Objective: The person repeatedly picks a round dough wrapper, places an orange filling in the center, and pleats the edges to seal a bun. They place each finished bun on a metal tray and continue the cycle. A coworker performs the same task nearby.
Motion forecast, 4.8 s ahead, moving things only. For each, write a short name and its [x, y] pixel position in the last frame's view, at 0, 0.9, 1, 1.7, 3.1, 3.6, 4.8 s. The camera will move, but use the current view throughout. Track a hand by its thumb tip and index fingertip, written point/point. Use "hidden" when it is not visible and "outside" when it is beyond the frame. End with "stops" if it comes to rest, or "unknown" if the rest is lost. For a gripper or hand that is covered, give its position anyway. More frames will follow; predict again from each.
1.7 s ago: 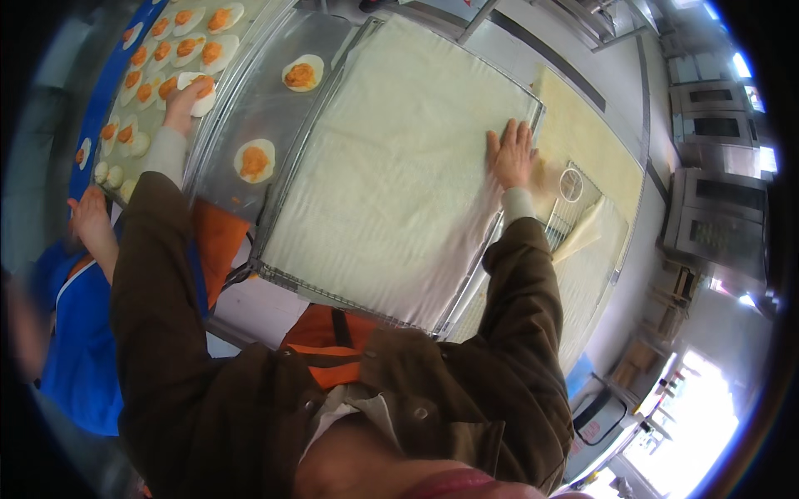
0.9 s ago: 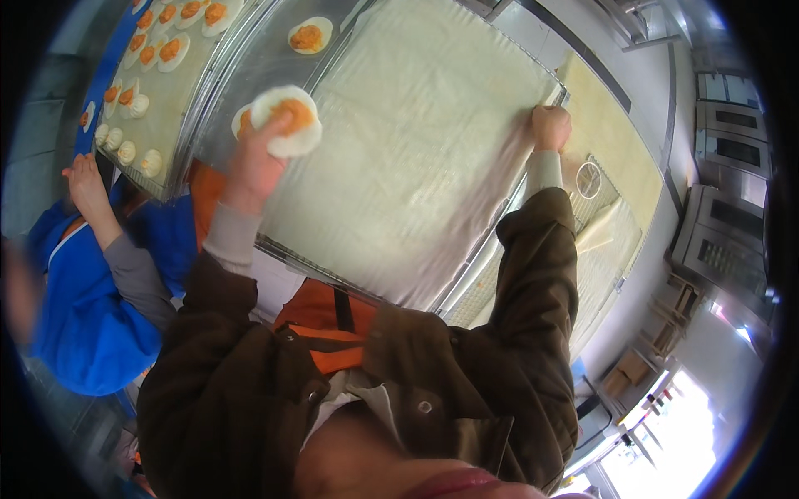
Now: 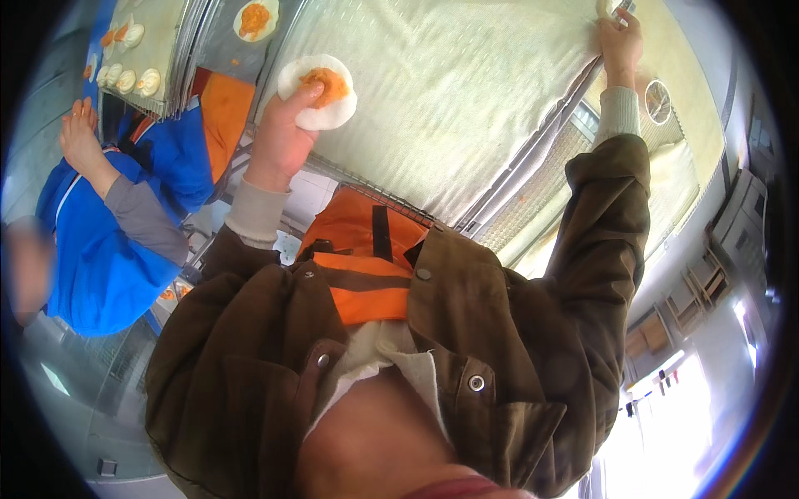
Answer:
dough wrapper with orange filling, pleated into a bun: [317, 91] [295, 169] [293, 171] [279, 108] [421, 253] [439, 298] [486, 289]
cream cloth tray liner: [443, 94] [427, 55] [427, 57] [429, 49] [500, 293] stops
left hand: [313, 84]/[319, 67] [292, 166]/[297, 141] [291, 167]/[295, 143] [282, 102]/[285, 87] [430, 254]/[439, 221] [445, 317]/[455, 283] [492, 303]/[504, 264]
right hand: [603, 15]/[616, 12] [464, 202]/[453, 196] [465, 203]/[454, 197] [535, 113]/[563, 109] [483, 199]/[479, 175] [469, 293]/[464, 285] [515, 290]/[516, 281]

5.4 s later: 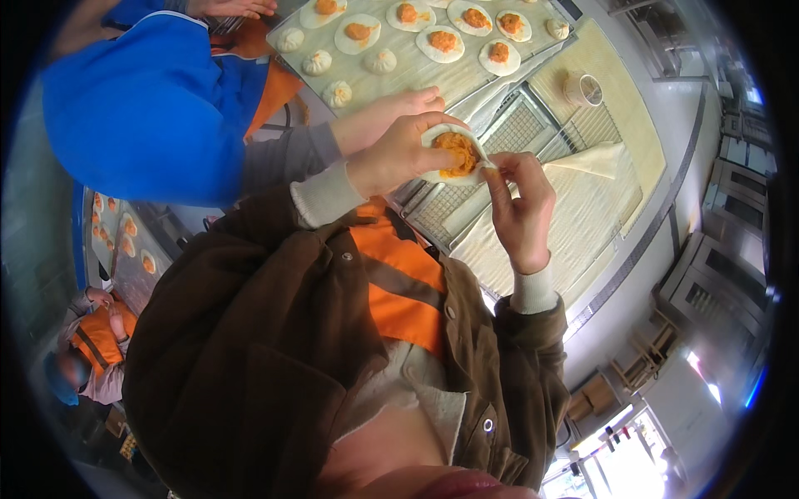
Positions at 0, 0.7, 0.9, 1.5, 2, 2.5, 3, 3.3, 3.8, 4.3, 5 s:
dough wrapper with orange filling, pleated into a bun: [453, 155] [455, 163] [457, 153] [437, 164] [442, 161] [433, 149] [432, 143] [438, 132] [434, 143] stops
left hand: [461, 164]/[469, 137] [444, 158]/[461, 128] [452, 153]/[466, 131] [439, 165]/[456, 139] [439, 157]/[459, 135] [435, 144]/[449, 130] [427, 132]/[450, 113] [421, 79]/[466, 106] [440, 87]/[462, 134] [425, 79]/[460, 130] [423, 86]/[462, 128]
right hand: [486, 168]/[492, 156] [482, 173]/[487, 162] [485, 170]/[491, 158] [465, 171]/[465, 163] [464, 162]/[466, 152] [457, 155]/[457, 152] [454, 145]/[448, 133] [457, 138]/[458, 124] [455, 148]/[453, 134] [448, 145]/[448, 136] [462, 145]/[457, 135]

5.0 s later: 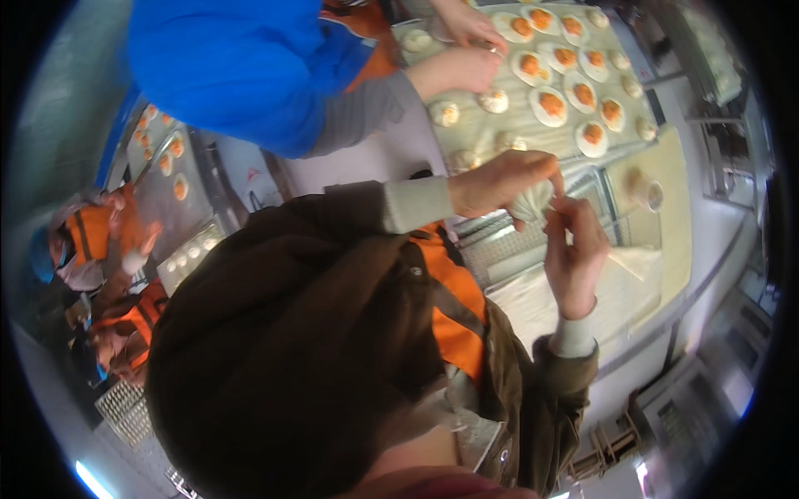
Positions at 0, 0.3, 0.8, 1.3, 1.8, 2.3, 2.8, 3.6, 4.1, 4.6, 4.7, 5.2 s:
dough wrapper with orange filling, pleated into a bun: [532, 200] [520, 185] [514, 143] [513, 152] [540, 183] [510, 155] [497, 83] [474, 23] outside outside stops
left hand: [546, 149]/[557, 197] [532, 117]/[545, 179] [512, 93]/[540, 143] [538, 95]/[529, 164] [546, 135]/[540, 163] [497, 103]/[515, 145] [487, 52]/[506, 88] [453, 8]/[485, 20] outside outside outside outside
right hand: [553, 212]/[555, 203] [544, 200]/[543, 188] [543, 165]/[543, 151] [531, 174]/[536, 155] [539, 196]/[551, 183] [549, 161]/[554, 137] [539, 121]/[537, 96] [483, 54]/[500, 3] outside outside outside outside

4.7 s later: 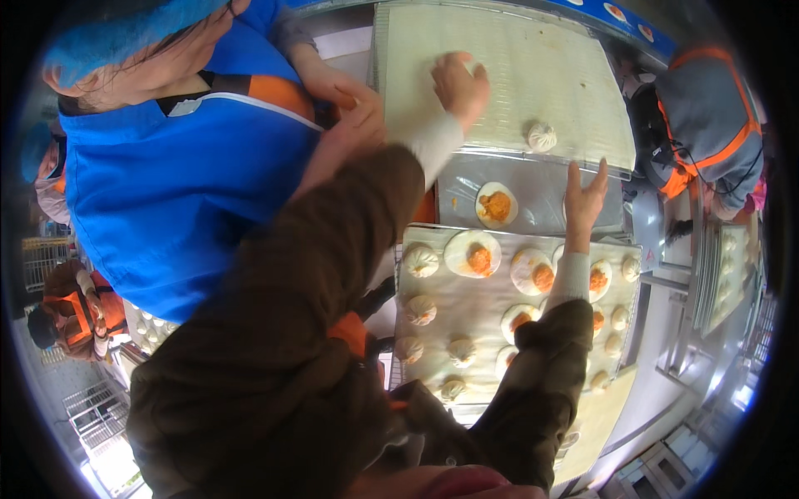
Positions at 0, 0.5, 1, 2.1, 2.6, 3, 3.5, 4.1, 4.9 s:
dough wrapper with orange filling, pleated into a bun: [539, 136] [539, 136] [539, 136] [488, 292] [468, 305] stops
dough wrapper with orange filling, pleated into a bun: [473, 254] [473, 254] [473, 254] [473, 254] [473, 254] [472, 243] [481, 253] [455, 419] [417, 476]
left hand: [481, 69]/[470, 61] [396, 41]/[383, 41] [400, 18]/[380, 7] [484, 308]/[494, 280] [483, 242]/[481, 206] [466, 244]/[468, 216] [486, 263]/[488, 244] [460, 421]/[480, 403] [423, 475]/[445, 472]
right hand: [569, 165]/[602, 157] [572, 218]/[601, 203] [560, 257]/[591, 237] [467, 416]/[495, 409] [460, 418]/[488, 410] [455, 341]/[481, 323] [495, 341]/[516, 327] [471, 428]/[473, 425] [437, 478]/[446, 477]

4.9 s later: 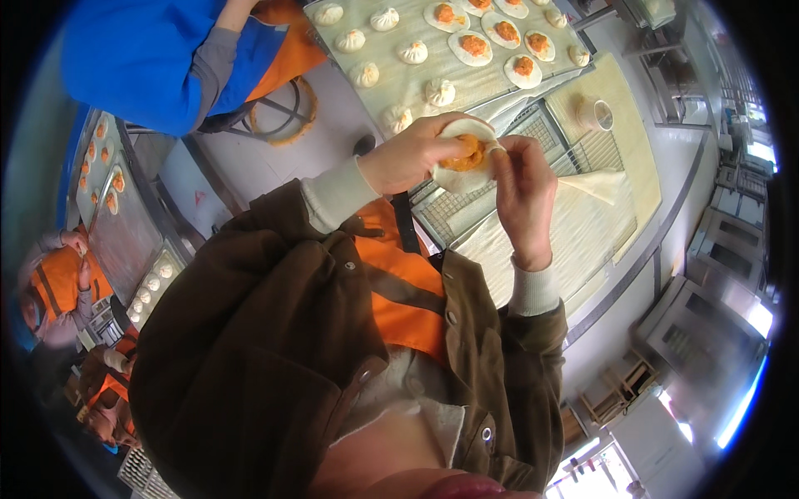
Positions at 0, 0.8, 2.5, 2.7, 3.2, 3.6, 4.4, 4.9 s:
dough wrapper with orange filling, pleated into a bun: [464, 155] [461, 142] [459, 127] [464, 127] [464, 133] [449, 135] [441, 131] [447, 134]
left hand: [469, 148]/[491, 135] [468, 151]/[484, 129] [455, 139]/[471, 110] [458, 128]/[473, 102] [471, 86]/[487, 123] [464, 85]/[480, 127] [448, 74]/[477, 126] [468, 61]/[477, 128]
right hand: [492, 152]/[498, 139] [499, 150]/[506, 137] [477, 141]/[479, 133] [480, 138]/[483, 129] [481, 135]/[484, 128] [471, 139]/[472, 126] [469, 143]/[468, 132] [477, 144]/[474, 139]

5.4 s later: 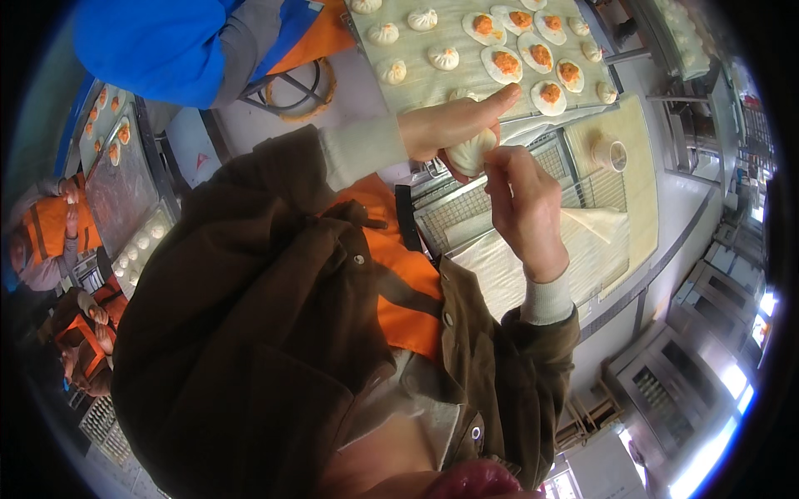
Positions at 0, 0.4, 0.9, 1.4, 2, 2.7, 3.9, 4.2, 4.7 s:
dough wrapper with orange filling, pleated into a bun: [471, 150] [476, 145] [478, 142] [450, 104] [454, 56] [457, 44] outside stops
round dough wrapper with orange filling: [483, 27] [483, 27] [483, 27] [483, 27] [483, 27] [483, 27] [483, 27] [489, 52] [480, 21]
left hand: [513, 85]/[494, 154] [507, 77]/[496, 142] [496, 103]/[474, 119] [437, 51]/[461, 93] [447, 8]/[467, 47] outside/[471, 21] [480, 19]/[473, 11] [486, 60]/[483, 48] [494, 21]/[493, 27]
right hand: [495, 164]/[492, 155] [493, 161]/[499, 151] [477, 148]/[483, 139] [495, 99]/[503, 79] [476, 69]/[477, 51] [453, 51]/[487, 10] [475, 51]/[504, 34] [512, 132]/[535, 130] [508, 141]/[524, 131]

